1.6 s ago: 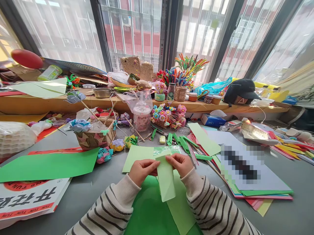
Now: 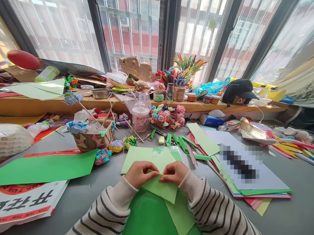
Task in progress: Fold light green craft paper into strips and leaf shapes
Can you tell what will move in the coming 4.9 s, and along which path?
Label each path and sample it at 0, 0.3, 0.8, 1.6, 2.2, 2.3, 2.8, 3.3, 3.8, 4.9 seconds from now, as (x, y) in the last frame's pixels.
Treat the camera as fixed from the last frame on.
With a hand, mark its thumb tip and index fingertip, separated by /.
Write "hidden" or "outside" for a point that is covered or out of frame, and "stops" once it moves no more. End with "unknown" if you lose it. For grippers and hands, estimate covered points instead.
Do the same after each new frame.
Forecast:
small folded light green paper: (160, 187) (157, 175) (157, 166) (157, 173) (157, 174) (157, 175) (157, 180) (157, 184) stops
left hand: (159, 172)/(160, 173) (155, 165)/(156, 167) (156, 162)/(156, 164) (161, 166)/(161, 168) (160, 164)/(161, 166) (160, 161)/(161, 164) (159, 162)/(157, 166) (158, 162)/(158, 163) (159, 161)/(158, 165) (163, 171)/(156, 176)
right hand: (160, 179)/(163, 179) (168, 168)/(171, 170) (168, 162)/(170, 165) (165, 163)/(168, 168) (166, 163)/(167, 168) (165, 164)/(166, 168) (164, 166)/(165, 170) (164, 165)/(165, 170) (165, 163)/(166, 168) (165, 159)/(167, 164)

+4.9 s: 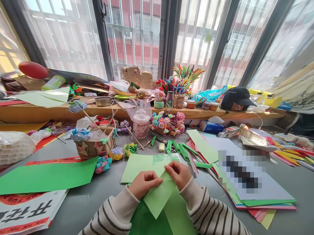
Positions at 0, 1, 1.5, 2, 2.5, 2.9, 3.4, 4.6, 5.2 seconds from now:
small folded light green paper: (160, 193) (161, 180) (157, 186) (155, 187) (159, 165) (159, 165) (161, 173) (158, 170) (158, 170)
left hand: (164, 179)/(157, 184) (160, 175)/(160, 179) (157, 177)/(158, 179) (155, 175)/(156, 173) (156, 168)/(155, 169) (160, 174)/(156, 176) (160, 175)/(157, 178) (154, 172)/(157, 170) (154, 173)/(157, 170)
right hand: (166, 167)/(168, 173) (168, 163)/(169, 166) (164, 176)/(163, 177) (166, 175)/(166, 176) (166, 168)/(167, 172) (164, 172)/(167, 175) (165, 172)/(167, 177) (165, 168)/(162, 169) (165, 170)/(163, 167)

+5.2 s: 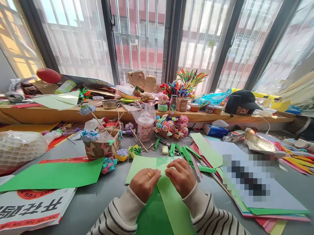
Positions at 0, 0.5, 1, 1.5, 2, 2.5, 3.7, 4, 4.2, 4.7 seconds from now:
left hand: (158, 175)/(161, 172) (154, 174)/(159, 168) (157, 174)/(160, 171) (158, 177)/(162, 173) (157, 175)/(161, 171) (161, 178)/(164, 175) (158, 177)/(162, 174) (156, 173)/(159, 170) (155, 172)/(159, 169) (152, 167)/(152, 161)
right hand: (169, 172)/(167, 170) (172, 168)/(168, 170) (173, 168)/(168, 170) (169, 172)/(167, 171) (173, 167)/(170, 171) (168, 173)/(165, 176) (170, 170)/(168, 173) (171, 169)/(168, 171) stops

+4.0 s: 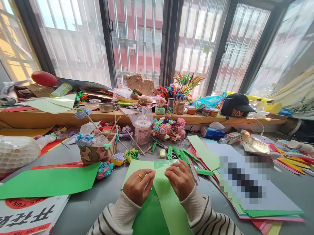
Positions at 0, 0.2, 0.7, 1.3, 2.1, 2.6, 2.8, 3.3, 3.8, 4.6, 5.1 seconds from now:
small folded light green paper: (161, 171) (161, 171) (164, 175) (161, 177) (158, 176) (161, 181) (160, 177) (158, 173) (158, 174) (167, 190) (166, 201)
left hand: (153, 177)/(157, 174) (153, 176)/(156, 172) (149, 171)/(149, 165) (157, 176)/(156, 180) (157, 176)/(154, 183) (159, 179)/(156, 183) (159, 179)/(158, 180) (152, 176)/(155, 170) (156, 177)/(159, 174) (160, 181)/(159, 187) (161, 185)/(159, 187)
right hand: (169, 172)/(166, 175) (170, 172)/(166, 174) (169, 172)/(167, 173) (166, 175)/(167, 179) (166, 177)/(164, 168) (158, 190)/(158, 173) (159, 187)/(156, 176) (170, 171)/(167, 168) (170, 174)/(160, 174) (167, 174)/(168, 181) (163, 182)/(163, 186)

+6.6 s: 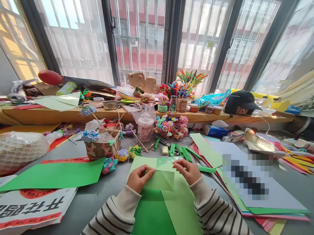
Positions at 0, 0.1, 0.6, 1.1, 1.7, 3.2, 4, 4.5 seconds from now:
small folded light green paper: (160, 180) (161, 183) (165, 181) (162, 185) (167, 183) (162, 180) (164, 175) (163, 173)
left hand: (156, 170)/(153, 174) (158, 173)/(157, 177) (152, 167)/(153, 168) (158, 173)/(158, 178) (157, 174)/(157, 175) (156, 173)/(156, 176) (161, 180)/(162, 163) (166, 183)/(165, 162)
right hand: (174, 167)/(172, 167) (169, 172)/(168, 173) (169, 175)/(168, 178) (168, 177)/(165, 179) (169, 176)/(168, 177) (174, 170)/(173, 172) (175, 167)/(174, 170) (175, 166)/(171, 172)

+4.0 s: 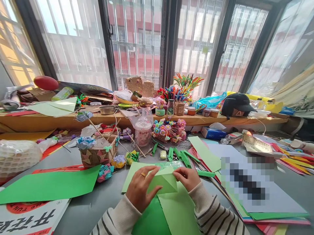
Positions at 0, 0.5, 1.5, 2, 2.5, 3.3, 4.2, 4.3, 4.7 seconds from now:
small folded light green paper: (162, 181) (161, 179) (163, 193) (163, 197) (164, 201) (160, 200) (170, 201) (171, 203) (168, 202)
left hand: (159, 187)/(160, 169) (164, 190)/(163, 168) (158, 184)/(161, 176) (160, 182)/(160, 185) (160, 182)/(159, 184) unknown
right hand: (174, 173)/(173, 176) (173, 172)/(169, 178) (172, 173)/(170, 179) (170, 178)/(169, 180) (169, 177)/(169, 181) (163, 184)/(167, 187) (166, 182)/(166, 187) (166, 183)/(165, 187) (165, 187)/(165, 190)

